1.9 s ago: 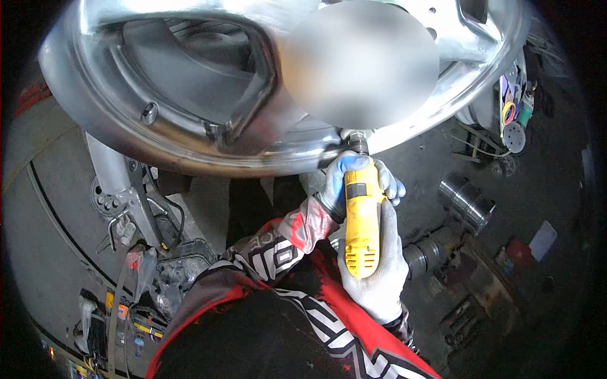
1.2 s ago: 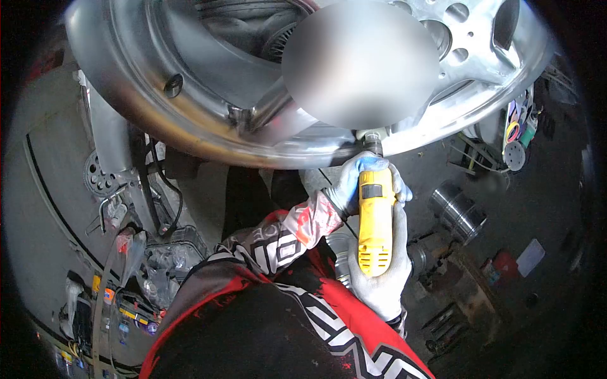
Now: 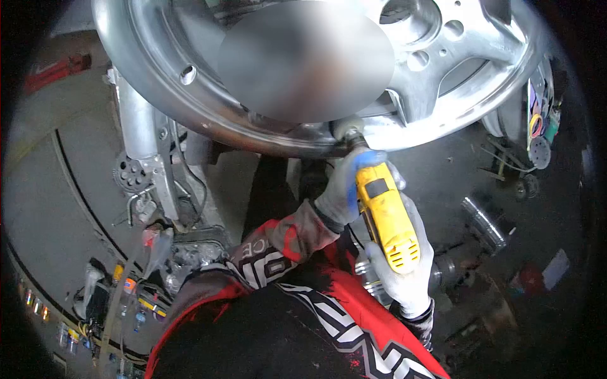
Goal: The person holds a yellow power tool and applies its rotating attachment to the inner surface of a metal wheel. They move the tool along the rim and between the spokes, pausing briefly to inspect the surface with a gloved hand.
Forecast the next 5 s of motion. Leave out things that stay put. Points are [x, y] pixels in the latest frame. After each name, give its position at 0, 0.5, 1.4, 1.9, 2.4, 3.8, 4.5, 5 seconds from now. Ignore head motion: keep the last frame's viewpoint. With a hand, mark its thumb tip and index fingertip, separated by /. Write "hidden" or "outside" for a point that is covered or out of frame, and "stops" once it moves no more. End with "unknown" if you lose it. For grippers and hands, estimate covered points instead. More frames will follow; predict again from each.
yellow power drill with polishing cone: [384, 208] [371, 207] [359, 215] [362, 217] [371, 216] [386, 211] [379, 213] [406, 212]
left hand: [373, 151]/[390, 169] [347, 141]/[367, 160] [340, 152]/[360, 171] [343, 157]/[365, 179] [363, 156]/[381, 179] [378, 153]/[393, 170] [368, 151]/[386, 170] [403, 154]/[416, 175]
right hand: [372, 245]/[404, 196] [370, 241]/[390, 188] [353, 252]/[383, 199] [354, 251]/[387, 202] [359, 252]/[390, 209] [370, 244]/[401, 200] [362, 248]/[394, 201] [388, 244]/[421, 203]

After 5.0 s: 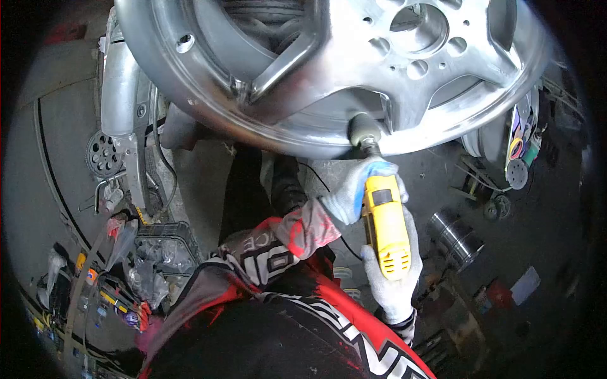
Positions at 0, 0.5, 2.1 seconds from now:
yellow power drill with polishing cone: [386, 218] [353, 221] [395, 329]
left hand: [386, 160]/[398, 182] [349, 163]/[365, 185] [389, 343]/[411, 323]
right hand: [367, 249]/[402, 210] [339, 256]/[380, 207] [381, 347]/[393, 320]

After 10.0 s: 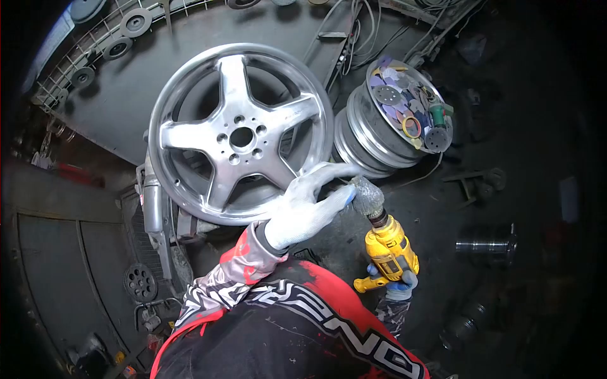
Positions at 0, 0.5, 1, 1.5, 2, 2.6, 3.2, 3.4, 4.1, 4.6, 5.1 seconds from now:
yellow power drill with polishing cone: [390, 249] [410, 231] [406, 238] [398, 235] [401, 231] [393, 229] [388, 298] [363, 321] [326, 362] stops
folded piece of sandpaper: hidden hidden hidden [189, 221] [189, 221] [191, 221] [204, 263] [247, 283] [302, 299] [304, 297] [308, 296]
left hand: [348, 194]/[351, 168] [234, 223]/[228, 213] [171, 165]/[156, 164] [167, 151]/[165, 147] [193, 85]/[185, 81] [197, 219]/[177, 216] [208, 261]/[208, 253] [248, 292]/[243, 273] [307, 318]/[302, 285] [306, 315]/[300, 282] [306, 314]/[306, 283]
right hand: [406, 273]/[389, 243] [420, 246]/[403, 228] [415, 247]/[405, 234] [409, 239]/[400, 230] [408, 241]/[401, 229] [401, 247]/[397, 225] [389, 314]/[398, 293] [364, 340]/[374, 317] outside/[337, 361] stops

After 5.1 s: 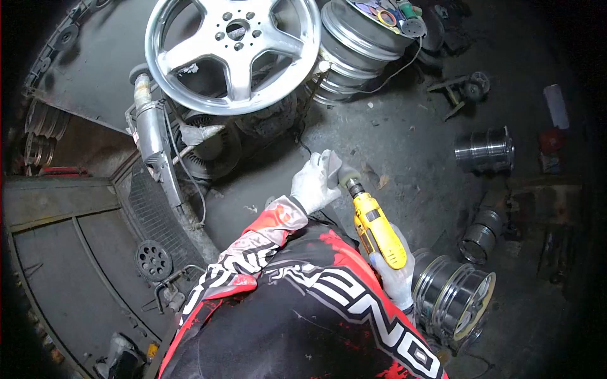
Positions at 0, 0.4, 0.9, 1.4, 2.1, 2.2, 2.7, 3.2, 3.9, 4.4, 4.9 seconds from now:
yellow power drill with polishing cone: [377, 228] [381, 231] [376, 232] [370, 231] [363, 227] [363, 227] [376, 210] [393, 174] [405, 141] [373, 99] [325, 77]
folded piece of sandpaper: [332, 166] [336, 167] [331, 173] [328, 178] [318, 179] [317, 177] [326, 165] [332, 146] [183, 128] stops
left hand: [335, 188]/[326, 150] [335, 188]/[333, 150] [337, 194]/[328, 156] [343, 197]/[320, 163] [330, 201]/[311, 165] [332, 198]/[310, 163] [334, 186]/[317, 153] [336, 165]/[323, 134] [189, 131]/[165, 132] [174, 123]/[163, 120] [307, 73]/[320, 83]
right hand: [375, 253]/[387, 224] [378, 256]/[391, 228] [372, 258]/[384, 229] [364, 256]/[378, 227] [358, 251]/[372, 221] [358, 250]/[372, 220] [375, 235]/[383, 206] [402, 193]/[399, 168] [410, 153]/[408, 137] [381, 107]/[381, 99] [328, 83]/[335, 73]

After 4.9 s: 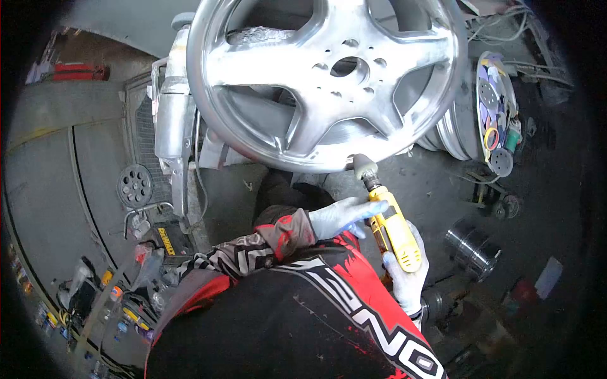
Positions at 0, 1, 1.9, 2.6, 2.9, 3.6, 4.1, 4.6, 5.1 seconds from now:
yellow power drill with polishing cone: [393, 226] [354, 216] [341, 214] [341, 211] [341, 212] [355, 203] [354, 209] [359, 209] [357, 204]
left hand: [382, 206]/[385, 212] [346, 179]/[354, 186] [337, 177]/[345, 185] [338, 169]/[344, 179] [339, 173]/[344, 183] [346, 168]/[352, 176] [346, 172]/[348, 181] [355, 174]/[360, 178] [348, 166]/[354, 170]
right hand: [387, 252]/[405, 224] [344, 244]/[364, 212] [330, 237]/[350, 208] [328, 230]/[349, 202] [327, 232]/[350, 203] [348, 227]/[361, 200] [345, 234]/[359, 205] [349, 232]/[367, 203] [347, 227]/[366, 200]

